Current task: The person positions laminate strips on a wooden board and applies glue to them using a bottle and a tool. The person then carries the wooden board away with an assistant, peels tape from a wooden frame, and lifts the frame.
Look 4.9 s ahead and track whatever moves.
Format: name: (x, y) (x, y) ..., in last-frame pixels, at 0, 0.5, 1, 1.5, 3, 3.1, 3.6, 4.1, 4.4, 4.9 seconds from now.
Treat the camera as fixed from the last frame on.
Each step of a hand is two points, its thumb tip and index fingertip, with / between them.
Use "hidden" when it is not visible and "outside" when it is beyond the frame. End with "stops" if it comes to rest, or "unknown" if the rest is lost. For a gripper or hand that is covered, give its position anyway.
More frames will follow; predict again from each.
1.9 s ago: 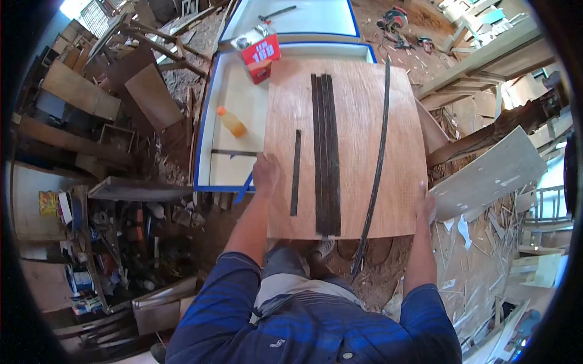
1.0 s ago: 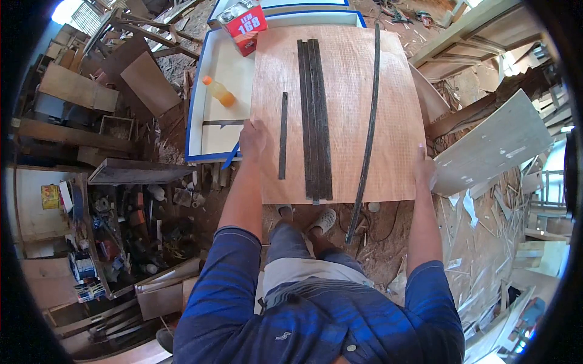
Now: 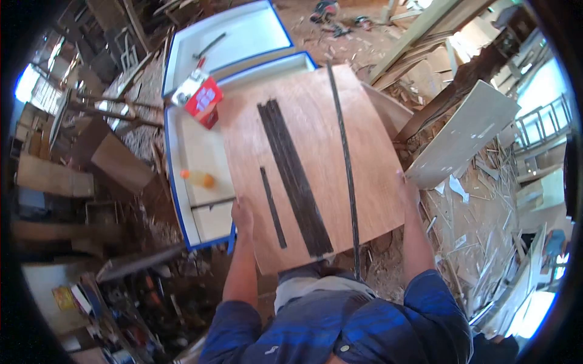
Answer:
plywood board with dark laminate strips: (312, 164) (314, 166) (387, 159) (460, 216) (515, 264) (513, 272) (505, 294) (510, 297) (508, 304) (508, 304)
left hand: (240, 193)/(244, 199) (240, 188)/(248, 193) (275, 183)/(284, 176) (417, 201)/(406, 194) (530, 231)/(528, 229) (529, 239)/(526, 236) (523, 269)/(523, 262) (521, 271)/(517, 269) (522, 281)/(519, 280) (501, 243)/(497, 237)
right hand: (397, 171)/(405, 182) (403, 176)/(406, 191) (462, 222)/(454, 235) (482, 285)/(469, 294) (499, 308)/(488, 309) (495, 312)/(485, 311) (491, 318)/(485, 314) (498, 319)/(491, 317) (500, 305)/(494, 316) (490, 276)/(487, 278)

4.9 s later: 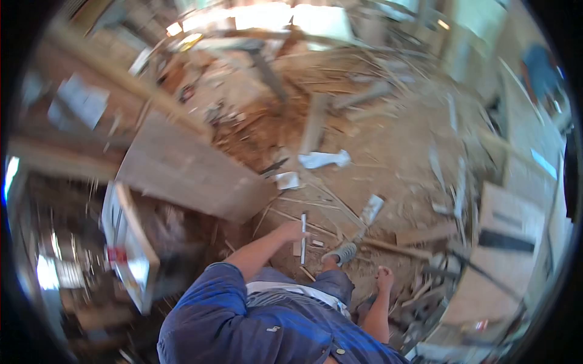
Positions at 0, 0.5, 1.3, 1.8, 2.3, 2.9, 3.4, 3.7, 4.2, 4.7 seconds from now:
plain plywood panel: (113, 245) (113, 245) (116, 214) (124, 212) (105, 230) (86, 246) (122, 267) (82, 280) (76, 290) (79, 282)
left hand: (311, 235)/(306, 226) (194, 284)/(192, 283) (140, 256)/(136, 256) (142, 249)/(138, 252) (138, 254)/(135, 253) (143, 255)/(142, 255) (191, 253)/(192, 251) (167, 253)/(168, 247) (163, 258)/(159, 246) (168, 263)/(171, 258)
right hand: (380, 266)/(381, 267) (279, 241)/(285, 239) (157, 211)/(159, 206) (157, 199)/(159, 194) (146, 215)/(149, 211) (131, 254)/(135, 253) (129, 294)/(132, 293) (130, 307)/(128, 302) (122, 301)/(117, 291) (97, 308)/(89, 296)

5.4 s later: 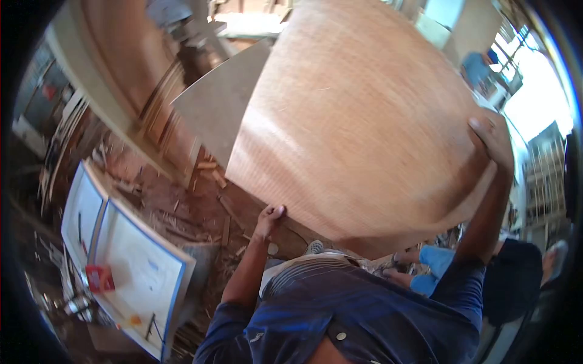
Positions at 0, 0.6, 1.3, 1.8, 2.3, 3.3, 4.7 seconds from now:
plain plywood panel: (364, 132) (396, 136) (368, 114) (356, 132) (329, 143) (239, 177) (180, 192)
left hand: (282, 208)/(283, 210) (317, 190)/(324, 189) (295, 142)/(319, 150) (280, 165)/(302, 162) (255, 214)/(275, 203) (195, 215)/(208, 207) (189, 270)/(166, 269)
right hand: (472, 119)/(475, 125) (453, 113)/(466, 123) (428, 91)/(446, 94) (429, 115)/(443, 112) (413, 125)/(423, 113) (306, 177)/(309, 166) (181, 188)/(187, 184)

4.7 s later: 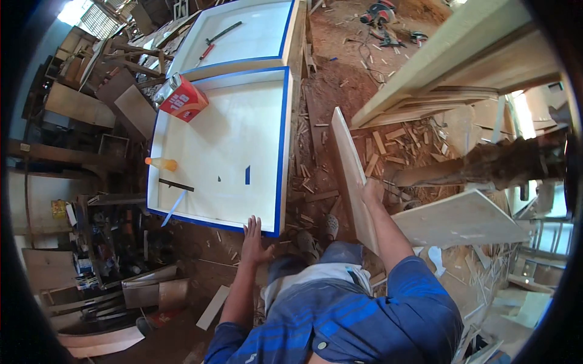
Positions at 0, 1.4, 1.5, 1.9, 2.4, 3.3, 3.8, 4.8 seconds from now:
plain plywood panel: (353, 182) (350, 142) (346, 142) (354, 141) stops
small orange glue bottle: (162, 164) (162, 164) (162, 164) (162, 164) (162, 164) (167, 151) (228, 140) (239, 66)
blue edging strip: (174, 207) (174, 207) (174, 207) (174, 207) (167, 201) (155, 189) (193, 180) (194, 191)
thin dark flat file: (177, 185) (177, 185) (177, 185) (177, 185) (177, 194) (159, 181) (201, 184) (203, 194)
left hand: (272, 246)/(257, 218) (267, 245)/(255, 216) (265, 242)/(254, 217) (181, 203)/(176, 188) (177, 193)/(178, 184) (151, 193)/(150, 183) (193, 188)/(199, 181) (184, 200)/(177, 193)
right hand: (359, 182)/(366, 185) (353, 146)/(364, 137) (336, 153)/(346, 144) (232, 185)/(232, 183) (175, 187)/(176, 183) (154, 159)/(158, 146) (203, 145)/(217, 129) (225, 62)/(235, 53)

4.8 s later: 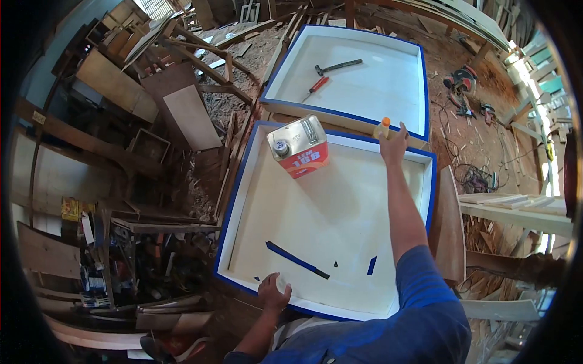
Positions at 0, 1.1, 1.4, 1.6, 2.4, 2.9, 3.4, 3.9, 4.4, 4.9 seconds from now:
red glue can: (300, 147) (296, 97) (301, 106) (304, 115) (318, 118) stops
white wooden frame with blue edges: (328, 220) (322, 216) (318, 227) (326, 230) stops
left hand: (289, 286)/(278, 274) (303, 311)/(305, 297) (293, 318)/(298, 306) (293, 324)/(297, 310) (297, 322)/(284, 295) (294, 322)/(281, 297) (293, 319)/(266, 301) (293, 316)/(252, 304) (313, 326)/(291, 308) (360, 340)/(362, 328)
right hand: (384, 129)/(398, 123) (311, 79)/(318, 79) (308, 84)/(315, 83) (308, 97)/(317, 95) (294, 319)/(300, 309) (307, 330)/(314, 322) (356, 339)/(361, 330) (381, 337)/(388, 324) (384, 334)/(391, 323) (388, 327)/(396, 316)

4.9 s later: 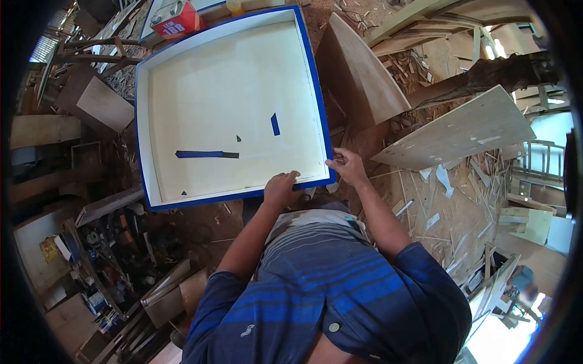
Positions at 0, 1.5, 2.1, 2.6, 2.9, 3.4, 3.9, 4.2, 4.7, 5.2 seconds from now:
left hand: (303, 191)/(297, 176) (296, 185)/(294, 169) (298, 186)/(294, 169) (304, 182)/(292, 169) (298, 184)/(284, 172) (203, 200)/(171, 207) (156, 207)/(147, 207) (151, 207)/(146, 206) (146, 208)/(146, 205) (146, 208)/(147, 207)
right hand: (327, 162)/(331, 150) (290, 10)/(296, 16) (294, 8)/(301, 16) (309, 72)/(313, 73) (322, 132)/(325, 126) (303, 183)/(301, 175) (226, 198)/(228, 192) (180, 206)/(183, 202) (151, 210)/(155, 204) (145, 211)/(153, 203)

